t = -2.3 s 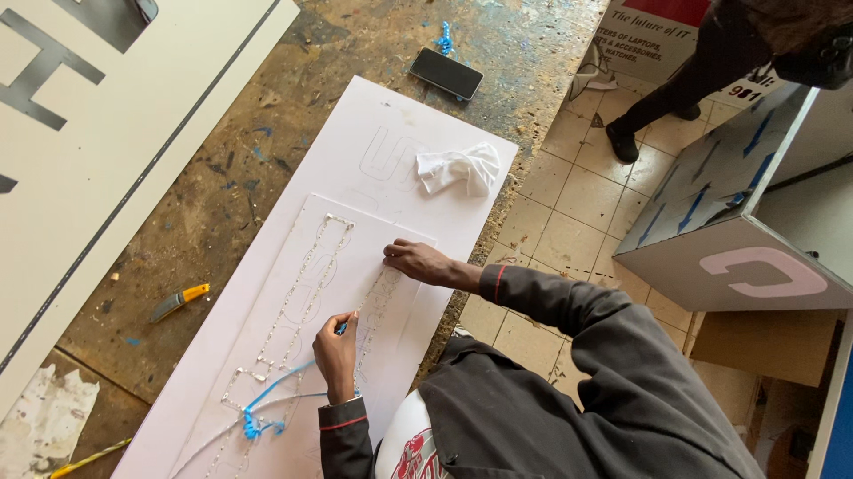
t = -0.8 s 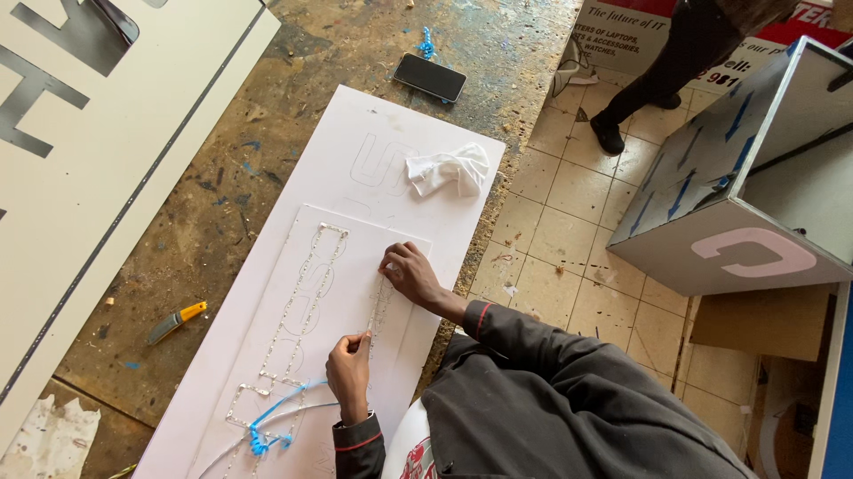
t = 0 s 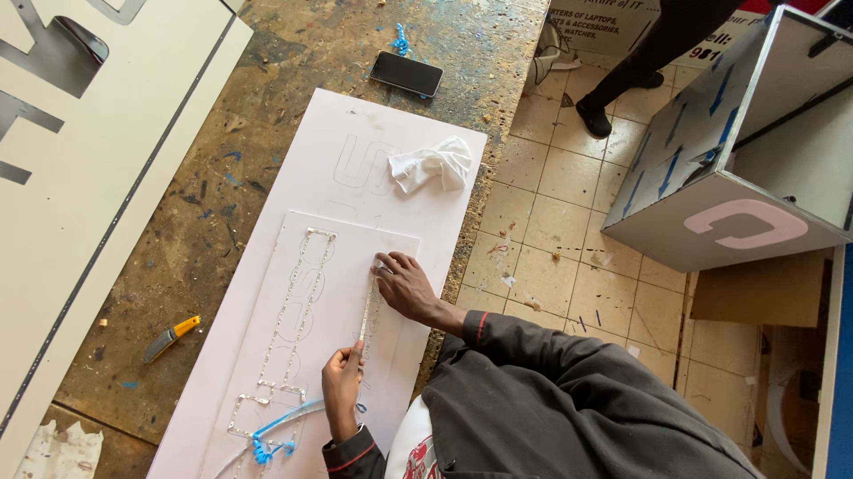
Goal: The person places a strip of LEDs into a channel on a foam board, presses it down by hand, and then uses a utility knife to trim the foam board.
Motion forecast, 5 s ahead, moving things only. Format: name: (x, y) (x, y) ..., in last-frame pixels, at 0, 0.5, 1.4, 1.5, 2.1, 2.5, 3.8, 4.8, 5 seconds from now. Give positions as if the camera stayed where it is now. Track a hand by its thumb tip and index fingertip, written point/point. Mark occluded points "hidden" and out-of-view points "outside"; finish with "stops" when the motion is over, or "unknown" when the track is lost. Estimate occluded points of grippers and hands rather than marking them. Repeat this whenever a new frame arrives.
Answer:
white LED strip: (367, 314) (364, 328) (362, 353) (361, 326) (357, 328) (352, 341) (336, 386) (340, 397) (341, 396)
curly blue backing tape: (267, 447) (270, 439) (264, 461) (264, 461) (264, 461) (264, 461) (269, 467) outside outside
left hand: (360, 341)/(363, 358) (309, 429)/(311, 440) (314, 373)/(296, 376) (361, 340)/(346, 348) (351, 354)/(350, 352) (343, 374)/(343, 372) (315, 452)/(326, 452) (324, 470)/outside (325, 468)/(337, 478)
right hand: (377, 281)/(372, 270) (375, 281)/(370, 268) (373, 283)/(369, 272) (374, 283)/(369, 272) (366, 280)/(370, 269) (367, 279)/(370, 271) (362, 303)/(366, 270) stops

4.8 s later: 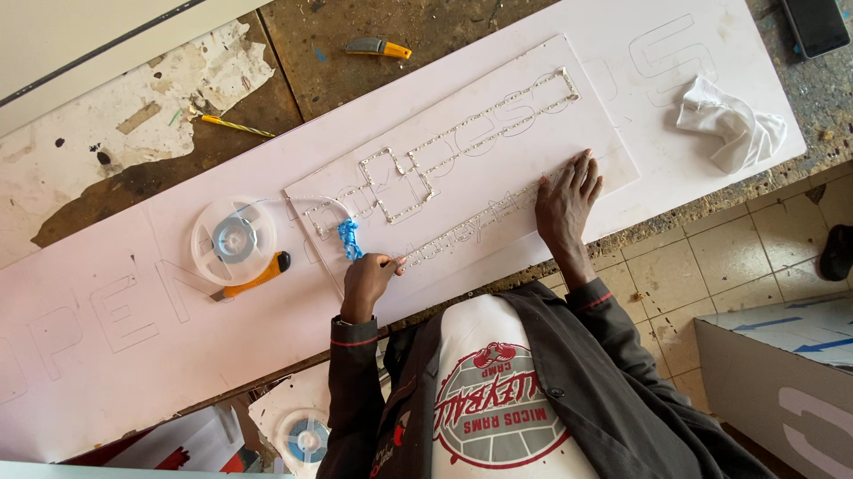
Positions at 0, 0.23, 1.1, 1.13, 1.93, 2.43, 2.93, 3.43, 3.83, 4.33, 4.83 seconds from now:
white LED strip: (456, 230) (455, 230) (448, 232) (448, 231) (440, 221) (431, 219) (433, 220) (433, 231) (431, 237) (430, 243) (430, 235)
left hand: (400, 264)/(401, 279) (400, 263)/(399, 277) (401, 261)/(400, 276) (400, 260)/(400, 275) (387, 252)/(384, 267) (379, 239)/(379, 254) (384, 239)/(379, 253) (392, 253)/(385, 262) (395, 262)/(389, 268) (395, 261)/(389, 265) (392, 252)/(381, 261)
right hand: (542, 180)/(573, 158) (541, 179)/(573, 158) (510, 213)/(525, 186) (504, 216)/(519, 189) (479, 224)/(500, 190) (475, 229)/(495, 191) (474, 231)/(484, 195) (475, 217)/(477, 205) (468, 214)/(468, 214) (473, 219)/(469, 215) (461, 241)/(466, 205)

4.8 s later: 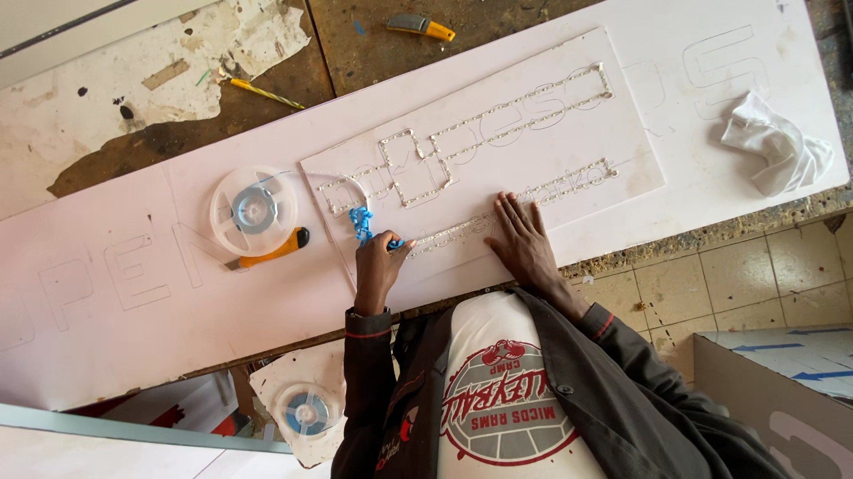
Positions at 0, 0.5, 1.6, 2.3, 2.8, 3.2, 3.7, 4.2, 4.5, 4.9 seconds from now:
white LED strip: (453, 228) (452, 225) (431, 233) (425, 232) (415, 234) (420, 237) (433, 232) (428, 239) stops
curly blue backing tape: (361, 224) (356, 227) (349, 256) (332, 256) (286, 276) (245, 290) stops
left hand: (413, 241)/(400, 249) (407, 242)/(400, 249) (389, 241)/(382, 252) (377, 243)/(370, 249) (278, 258)/(274, 259) (330, 267)/(334, 232) (423, 239)/(416, 241) (414, 247)/(405, 231) (415, 243)/(415, 243) (419, 244)/(415, 246)
right hand: (484, 237)/(494, 201) (474, 245)/(491, 204) (470, 240)/(478, 214) (462, 244)/(478, 214) (463, 244)/(478, 213) (463, 244)/(478, 212) (463, 243)/(478, 211) (452, 254)/(468, 215) (439, 260)/(455, 223) (430, 268)/(435, 234)

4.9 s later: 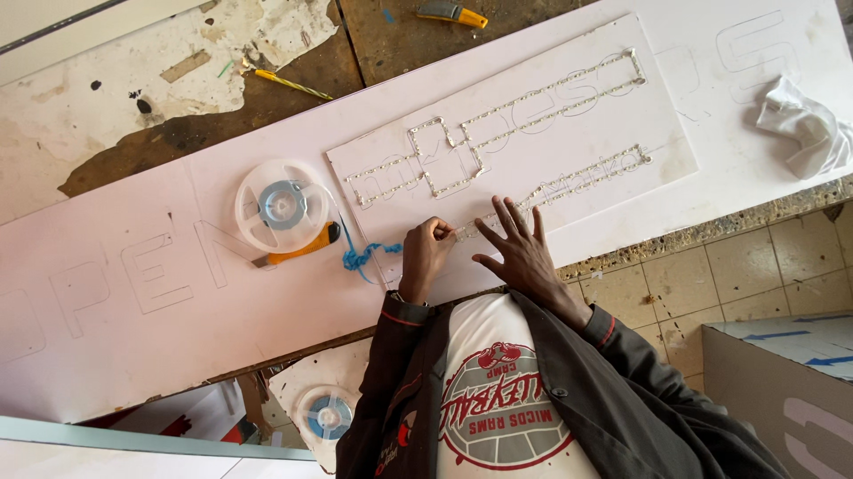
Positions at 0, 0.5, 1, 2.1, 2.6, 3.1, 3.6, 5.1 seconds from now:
white LED strip: (465, 230) (462, 230) (454, 227) (456, 222) (451, 222) (437, 225) (427, 237) (459, 216)
curly blue backing tape: (359, 258) (359, 258) (359, 258) (359, 258) (359, 258) (355, 251) (389, 251) (364, 251)
left hand: (458, 233)/(453, 236) (454, 234)/(451, 234) (449, 228)/(446, 229) (455, 221)/(448, 221) (449, 221)/(441, 217) (410, 233)/(416, 229) (383, 249)/(388, 248) (459, 212)/(449, 211)
right hand: (470, 258)/(474, 223) (471, 251)/(465, 229) (458, 229)/(458, 224) (456, 228)/(467, 226) (457, 230)/(465, 225) (450, 230)/(455, 220) (443, 230)/(450, 225) (459, 230)/(463, 217)

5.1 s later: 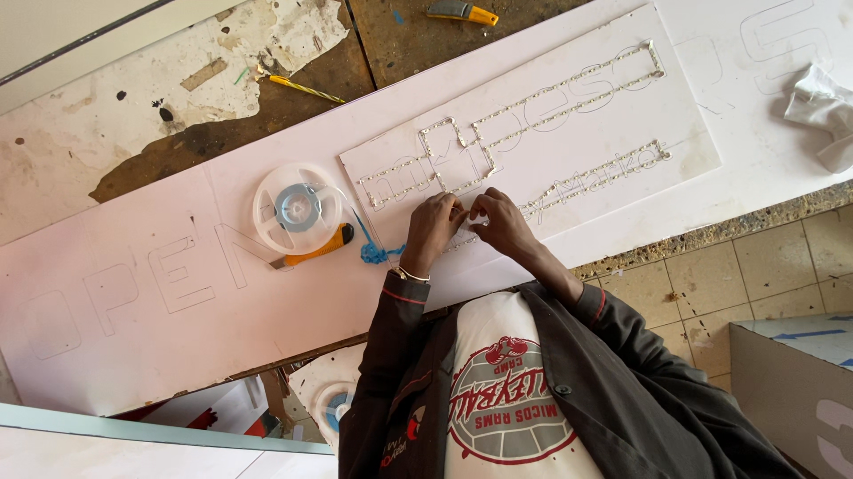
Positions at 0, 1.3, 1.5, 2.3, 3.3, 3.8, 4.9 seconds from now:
white LED strip: (469, 217) (462, 218) (464, 215) (463, 222) (456, 230) (449, 233) (445, 234)
left hand: (470, 213)/(460, 212) (457, 215)/(458, 207) (462, 217)/(461, 208) (461, 218)/(449, 207) (448, 234)/(448, 234) (435, 236)/(434, 242) (430, 237)/(420, 241)
right hand: (470, 230)/(473, 218) (466, 222)/(470, 213) (467, 225)/(471, 211) (460, 228)/(471, 222) (464, 225)/(462, 226) (462, 229)/(462, 227) (467, 252)/(460, 229)

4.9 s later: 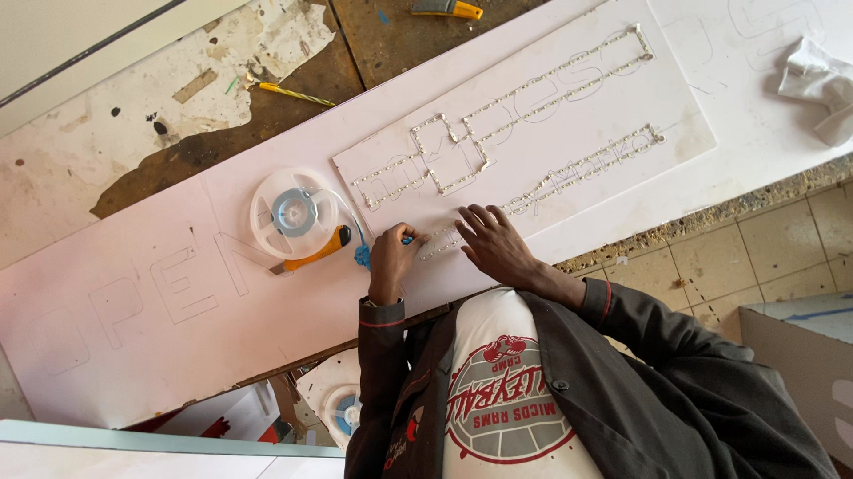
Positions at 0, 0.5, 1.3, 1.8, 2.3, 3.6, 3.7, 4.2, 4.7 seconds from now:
white LED strip: (443, 232) (428, 240) (445, 229) (442, 233) (448, 227) (424, 237) (424, 238) (422, 244) (405, 244)
orange utility knife with black end: (313, 253) (313, 253) (313, 253) (313, 253) (313, 253) (313, 253) (313, 253) (305, 266) (410, 237)
left hand: (427, 235)/(418, 239) (364, 253)/(361, 257) (424, 238)/(419, 237) (417, 241)/(414, 241) (408, 242)/(412, 244) (407, 245)/(402, 245) (391, 255)/(386, 255) (371, 241)/(364, 242) (392, 254)/(387, 250)
right hand: (465, 249)/(457, 225) (462, 263)/(448, 229) (475, 229)/(470, 203) (461, 222)/(472, 217) (473, 213)/(482, 212) (308, 191)/(303, 186) (303, 257)/(311, 246) (322, 258)/(308, 250) (411, 255)/(419, 258)

